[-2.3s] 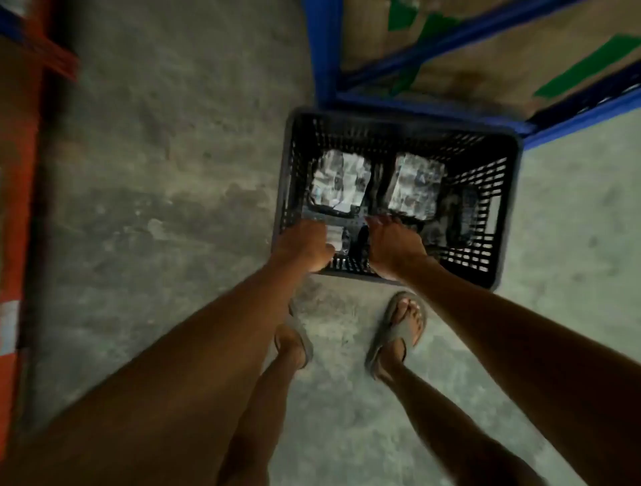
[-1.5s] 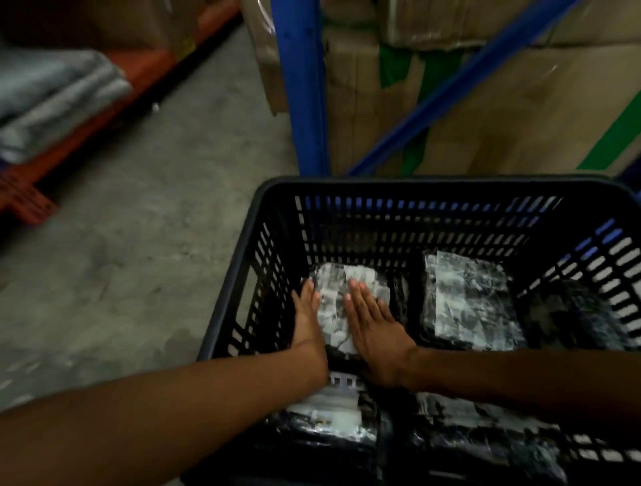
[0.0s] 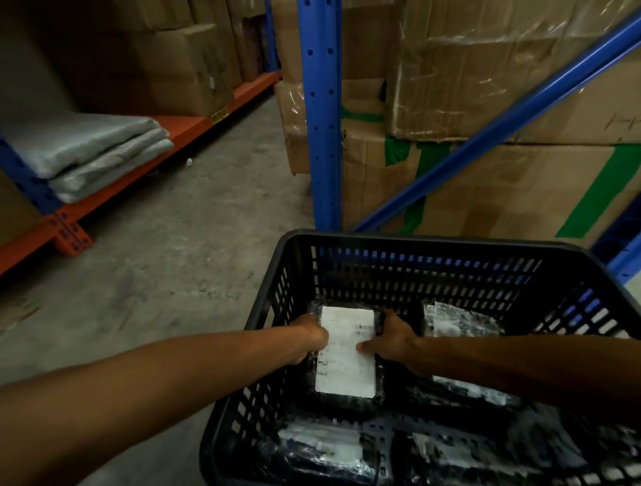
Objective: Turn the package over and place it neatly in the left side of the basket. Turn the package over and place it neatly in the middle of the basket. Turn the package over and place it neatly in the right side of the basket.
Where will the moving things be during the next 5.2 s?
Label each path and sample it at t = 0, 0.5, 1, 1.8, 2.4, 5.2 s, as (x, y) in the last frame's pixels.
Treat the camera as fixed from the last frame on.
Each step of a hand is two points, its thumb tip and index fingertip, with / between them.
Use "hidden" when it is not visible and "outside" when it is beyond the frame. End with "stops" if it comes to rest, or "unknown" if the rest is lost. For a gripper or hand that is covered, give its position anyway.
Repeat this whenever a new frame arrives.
black wrapped package with white label: (346, 353) (348, 389) (348, 389) (348, 389) (348, 389) hidden
black wrapped package with white label: (320, 449) (320, 449) (337, 441) (355, 318) (332, 339) hidden
right hand: (347, 347)/(370, 320) (384, 406)/(359, 355) (376, 471)/(351, 440) (366, 327)/(374, 313) (447, 336)/(450, 291) (476, 380)/(461, 351)

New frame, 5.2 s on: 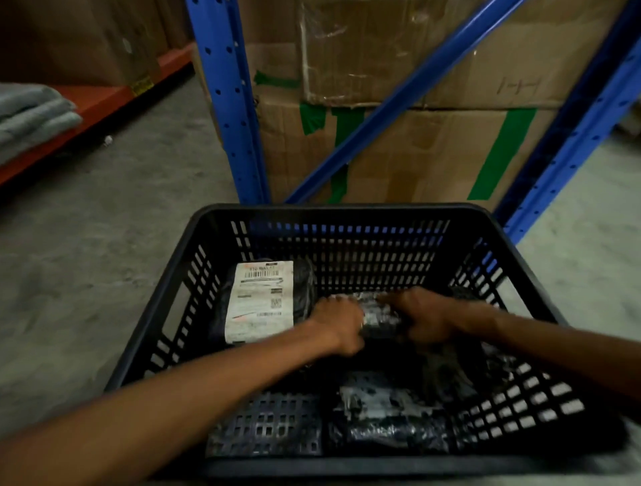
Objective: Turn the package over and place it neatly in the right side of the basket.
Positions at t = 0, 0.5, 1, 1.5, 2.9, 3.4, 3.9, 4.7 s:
black wrapped package with white label: (373, 316) (382, 297) (366, 319) (380, 359) stops
black wrapped package with white label: (386, 413) (386, 413) (386, 413) (393, 414) (367, 307) (390, 334) stops
black wrapped package with white label: (461, 361) (461, 361) (461, 361) (461, 361) (461, 361) (461, 355) (476, 369) (385, 288)
left hand: (366, 338)/(357, 305) (357, 256)/(346, 269) (344, 317)/(335, 273) (383, 444)/(373, 414) (351, 310)/(331, 267) (451, 424)/(446, 421) (483, 408)/(456, 402) (343, 275)/(341, 275)
right hand: (392, 336)/(382, 311) (388, 281)/(397, 270) (366, 310)/(391, 286) (410, 416)/(400, 400) (368, 303)/(387, 285) (485, 366)/(442, 327) (498, 362)/(458, 353) (399, 269)/(399, 262)

